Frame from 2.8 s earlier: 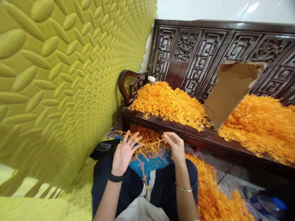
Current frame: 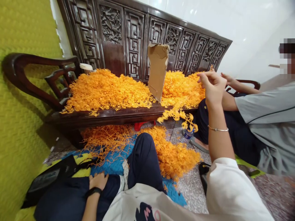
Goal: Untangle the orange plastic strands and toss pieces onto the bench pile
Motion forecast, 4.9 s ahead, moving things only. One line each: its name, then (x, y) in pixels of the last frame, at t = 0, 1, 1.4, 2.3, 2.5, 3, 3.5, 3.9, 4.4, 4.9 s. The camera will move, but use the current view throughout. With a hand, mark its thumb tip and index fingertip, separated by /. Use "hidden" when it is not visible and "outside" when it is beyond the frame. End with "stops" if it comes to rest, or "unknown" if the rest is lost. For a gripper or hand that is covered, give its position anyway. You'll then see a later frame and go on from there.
orange plastic strand with leafy pieces: (179, 114) (127, 130) (120, 141) (127, 128) (133, 122) (139, 117) (131, 131) (130, 135) (128, 141) (107, 135)
left hand: (108, 174)/(106, 176) (123, 146)/(115, 136) (116, 142)/(105, 138) (117, 152)/(115, 142) (121, 153)/(121, 145) (124, 149)/(123, 144) (125, 146)/(122, 136) (124, 142)/(123, 143) (112, 130)/(121, 122) (96, 116)/(102, 114)
right hand: (200, 74)/(198, 76) (131, 109)/(127, 100) (124, 131)/(127, 117) (138, 114)/(140, 115) (146, 108)/(147, 109) (152, 102)/(154, 104) (136, 122)/(138, 122) (136, 120)/(138, 121) (136, 122)/(137, 121) (139, 139)/(135, 139)

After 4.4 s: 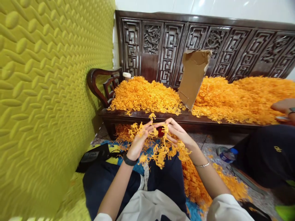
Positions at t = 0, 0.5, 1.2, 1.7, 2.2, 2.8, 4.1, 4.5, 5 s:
orange plastic strand with leafy pieces: (159, 142) (142, 133) (148, 136) (160, 161) (132, 167) (136, 171) (132, 159) (145, 160) (151, 148)
left hand: (147, 129)/(154, 124) (136, 115)/(139, 114) (131, 126)/(136, 123) (130, 153)/(155, 158) (125, 151)/(130, 148) (125, 161)/(140, 170) (129, 158)/(126, 143) (146, 151)/(145, 147) (152, 146)/(151, 156)
right hand: (169, 126)/(169, 126) (170, 144)/(165, 142) (183, 133)/(174, 129) (181, 173)/(174, 161) (152, 190)/(146, 177) (164, 203)/(162, 188) (144, 145)/(143, 143) (141, 147)/(143, 147) (153, 132)/(155, 137)

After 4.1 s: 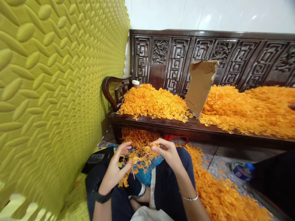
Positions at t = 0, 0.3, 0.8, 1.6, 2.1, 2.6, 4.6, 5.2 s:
orange plastic strand with leafy pieces: (138, 161) (151, 164) (157, 153) (139, 150) (148, 160) (146, 164) (143, 159) (142, 155)
left hand: (136, 160)/(133, 144) (152, 155)/(151, 151) (158, 150)/(156, 161) (138, 139)/(139, 143) (150, 149)/(152, 159) (146, 152)/(147, 160) (139, 143)/(140, 147) (140, 142)/(140, 144)
right hand: (151, 148)/(150, 146) (148, 149)/(149, 150) (160, 137)/(161, 142) (147, 122)/(145, 122) (153, 138)/(152, 141) (191, 96)/(197, 91) (187, 101)/(195, 96) (145, 139)/(145, 141)

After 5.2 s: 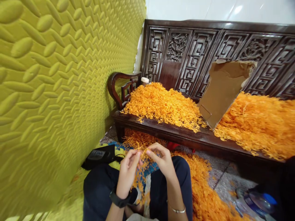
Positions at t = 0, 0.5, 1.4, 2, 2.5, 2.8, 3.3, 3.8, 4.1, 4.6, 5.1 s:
orange plastic strand with leafy pieces: (142, 171) (158, 189) (138, 169) (150, 179) (160, 185) (145, 189) (142, 170) (140, 170) (149, 180) (127, 166) (135, 157)
left hand: (142, 154)/(142, 156) (158, 165)/(157, 169) (134, 153)/(133, 153) (151, 164)/(149, 166) (165, 170)/(163, 161) (143, 165)/(143, 159) (133, 160)/(131, 152) (144, 161)/(144, 164) (151, 161)/(152, 171) (121, 156)/(123, 153) (123, 154)/(131, 147)
right hand: (148, 152)/(147, 153) (180, 144)/(180, 145) (144, 156)/(141, 148) (154, 152)/(154, 154) (169, 147)/(169, 150) (230, 134)/(234, 140) (151, 143)/(146, 139) (148, 153)/(149, 155) (157, 150)/(157, 152) (196, 108)/(200, 105) (136, 160)/(138, 151)

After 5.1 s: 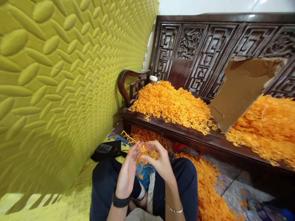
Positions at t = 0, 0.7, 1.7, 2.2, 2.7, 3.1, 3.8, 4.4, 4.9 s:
orange plastic strand with leafy pieces: (142, 153) (149, 163) (133, 162) (138, 161) (144, 173) (151, 173) (153, 170) (135, 169) (136, 160)
left hand: (131, 149)/(138, 143) (149, 159)/(149, 162) (128, 152)/(129, 148) (140, 158)/(133, 143) (152, 163)/(148, 161) (156, 157)/(153, 161) (160, 163)/(156, 166) (134, 152)/(133, 145) (133, 149)/(129, 140)
right hand: (143, 156)/(145, 147) (156, 150)/(159, 151) (163, 125)/(161, 120) (144, 158)/(147, 157) (149, 157)/(153, 160) (162, 151)/(162, 156) (174, 147)/(174, 151) (187, 100)/(188, 101) (140, 158)/(141, 148)

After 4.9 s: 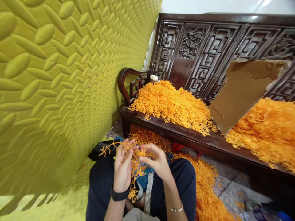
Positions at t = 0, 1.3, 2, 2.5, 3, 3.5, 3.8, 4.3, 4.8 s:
orange plastic strand with leafy pieces: (135, 161) (143, 164) (151, 170) (150, 169) (145, 182) (135, 170) (137, 164) (149, 166) (141, 177)
small orange plastic piece: hidden hidden hidden hidden hidden hidden hidden (156, 146) (235, 117)
left hand: (132, 149)/(127, 140) (143, 156)/(145, 158) (154, 160)/(152, 160) (153, 161)/(150, 162) (144, 170)/(143, 170) (137, 157)/(137, 162) (139, 153)/(139, 158) (153, 160)/(151, 172) (146, 166)/(148, 173)
right hand: (139, 159)/(140, 149) (158, 152)/(155, 151) (166, 148)/(164, 153) (166, 148)/(163, 152) (189, 140)/(186, 145) (180, 107)/(183, 102) (145, 153)/(143, 144) (157, 146)/(158, 148) (241, 117)/(251, 121)

